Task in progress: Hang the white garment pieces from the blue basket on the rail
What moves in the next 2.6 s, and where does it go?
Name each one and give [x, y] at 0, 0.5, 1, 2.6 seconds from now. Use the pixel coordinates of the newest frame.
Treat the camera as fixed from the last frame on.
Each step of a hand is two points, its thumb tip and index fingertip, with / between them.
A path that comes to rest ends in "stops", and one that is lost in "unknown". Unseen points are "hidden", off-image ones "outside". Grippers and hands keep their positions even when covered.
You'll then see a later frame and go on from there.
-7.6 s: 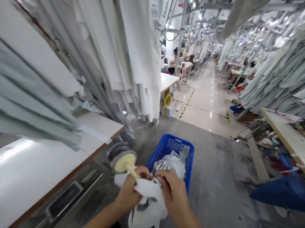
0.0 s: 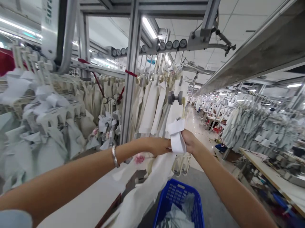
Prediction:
cream clip hanger with roller: [178, 147] [168, 140] [159, 142] [155, 166]
small white fabric strip: [177, 137] [167, 140] [162, 136] [163, 166]
long white garment piece: [148, 190] [159, 181] [180, 180] [138, 134]
left hand: [170, 151]/[173, 153] [164, 141]/[169, 139] [160, 143]/[157, 145] [153, 178]/[158, 170]

